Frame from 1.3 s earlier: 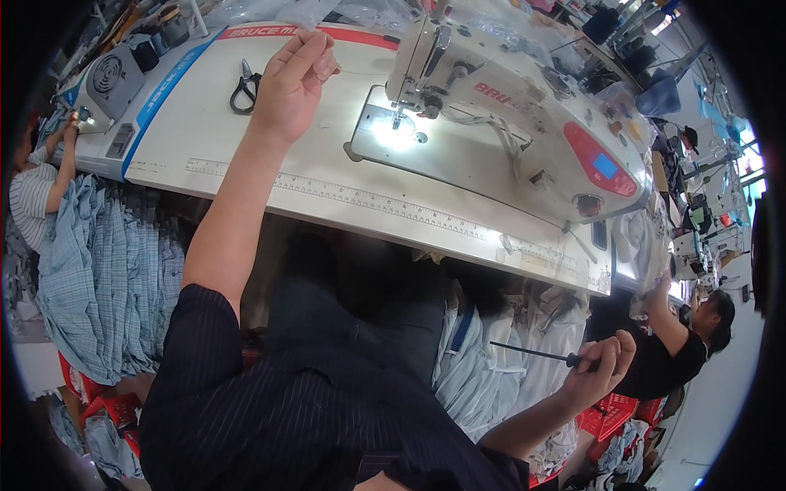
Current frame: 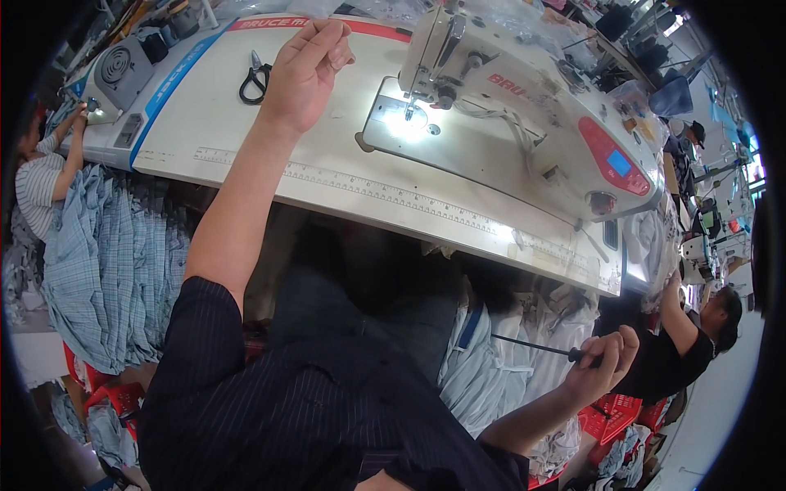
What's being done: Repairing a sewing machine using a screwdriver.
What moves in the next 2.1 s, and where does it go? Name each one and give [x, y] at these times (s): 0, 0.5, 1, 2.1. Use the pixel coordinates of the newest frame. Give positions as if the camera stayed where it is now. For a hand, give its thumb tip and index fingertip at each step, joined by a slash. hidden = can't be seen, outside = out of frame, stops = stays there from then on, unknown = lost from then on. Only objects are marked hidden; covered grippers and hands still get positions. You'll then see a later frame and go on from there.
black-handled screwdriver: [566, 354] [568, 353] [565, 334] [564, 325]
right hand: [614, 337]/[622, 324] [613, 337]/[622, 325] [611, 315]/[617, 302] [608, 305]/[616, 294]

